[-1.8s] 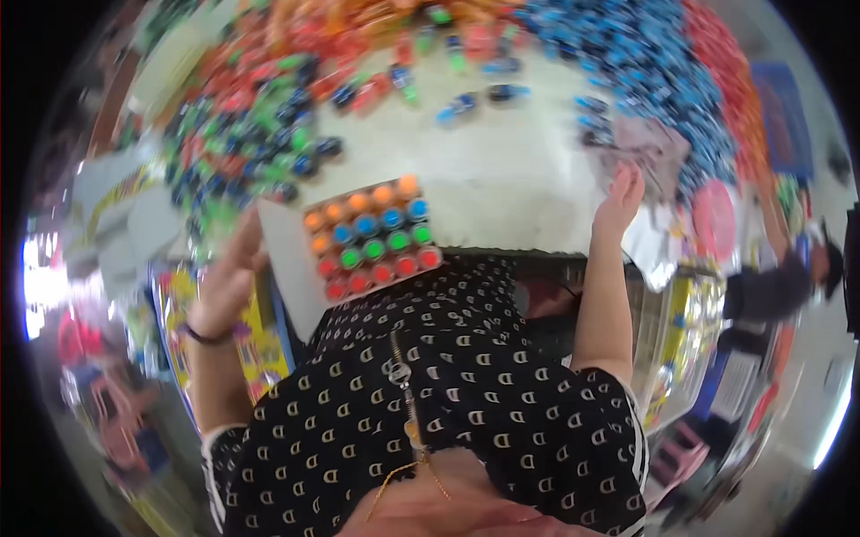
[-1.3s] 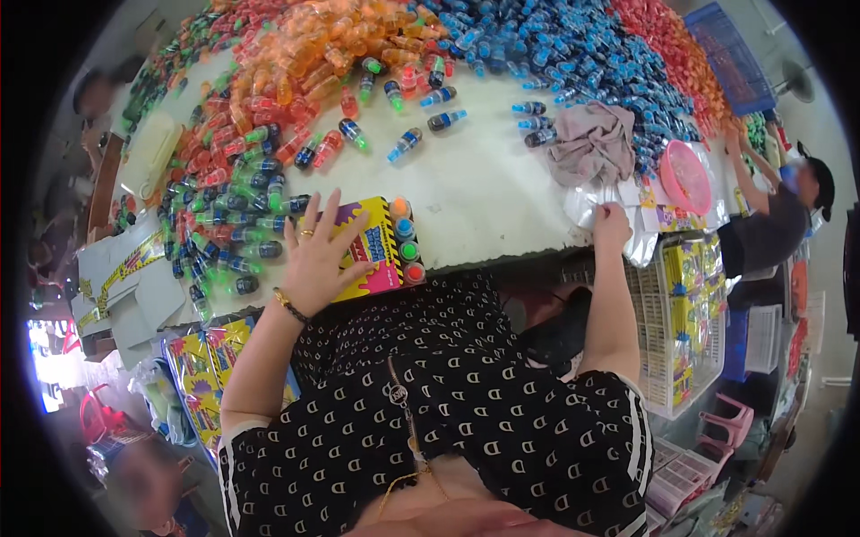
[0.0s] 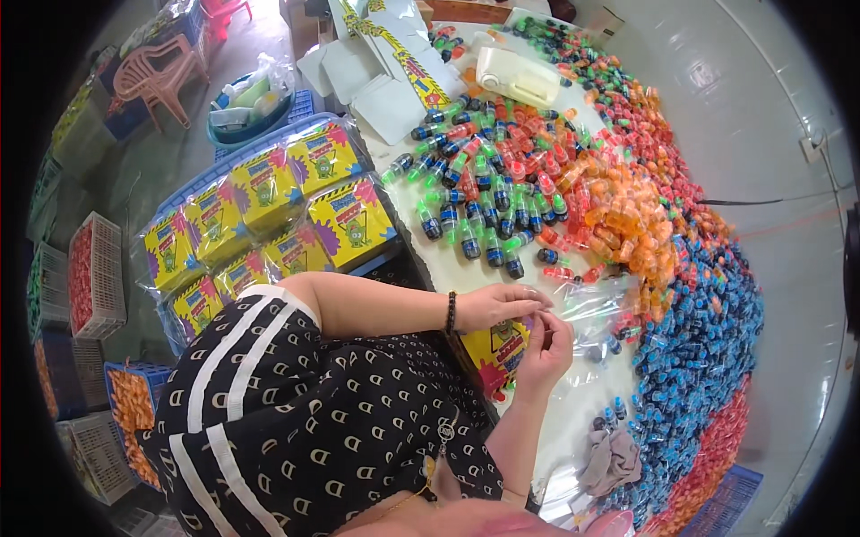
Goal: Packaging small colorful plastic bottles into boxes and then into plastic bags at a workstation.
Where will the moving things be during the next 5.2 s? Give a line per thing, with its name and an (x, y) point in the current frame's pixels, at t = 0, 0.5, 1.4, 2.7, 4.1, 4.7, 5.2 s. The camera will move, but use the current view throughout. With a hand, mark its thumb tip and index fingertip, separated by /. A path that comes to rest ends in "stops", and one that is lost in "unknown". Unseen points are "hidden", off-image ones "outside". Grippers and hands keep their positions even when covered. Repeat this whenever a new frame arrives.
clear plastic bag: (580, 311) (566, 291) (558, 324) (557, 326) (552, 321) (552, 318) (555, 285)
left hand: (535, 305)/(544, 314) (525, 314)/(530, 325) (531, 321)/(535, 327) (532, 317)/(538, 329) (533, 317)/(537, 328) (533, 318)/(539, 327) (537, 284)/(551, 294)
right hand: (537, 319)/(541, 317) (661, 399)/(660, 334) (578, 445)/(562, 416) (633, 346)/(615, 225) (643, 523)/(736, 455) outside/(703, 529) (520, 318)/(561, 295)

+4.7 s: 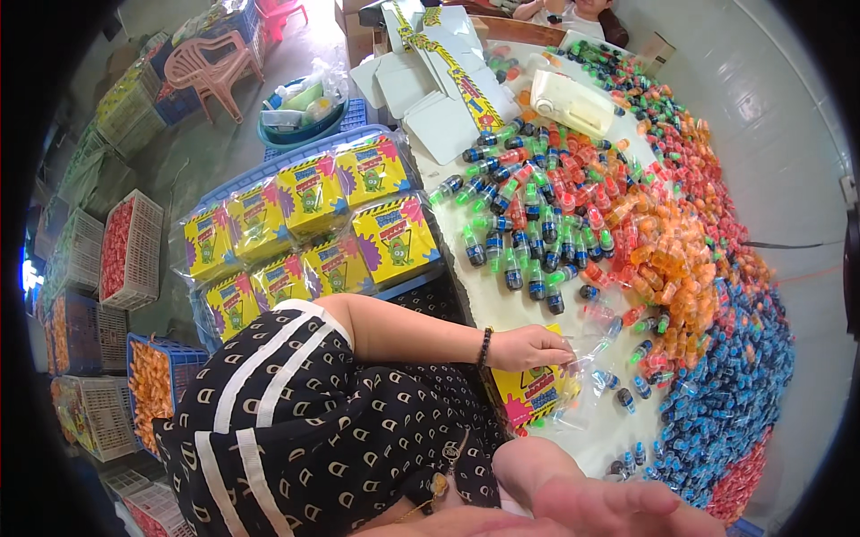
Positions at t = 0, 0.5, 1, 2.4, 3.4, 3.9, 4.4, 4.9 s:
yellow cardboard box of bottles: (532, 385) (532, 385) (532, 385) (532, 385) (528, 376) (486, 390) (481, 393) (488, 386)
clear plastic bag: (589, 365) (597, 332) (595, 332) (586, 321) (599, 335) (564, 346) (556, 369) (541, 364)
left hand: (569, 360)/(573, 369) (578, 325)/(590, 337) (575, 365)/(603, 342) (552, 354)/(579, 350) (534, 326)/(539, 322) (498, 339)/(495, 335) (468, 349)/(482, 346) (445, 355)/(452, 354)
right hand: outside (556, 359)/(601, 340) (591, 361)/(599, 347) (632, 375)/(637, 365) (559, 412)/(570, 404) (542, 415)/(549, 409) (509, 433)/(521, 423) (498, 440)/(508, 434)

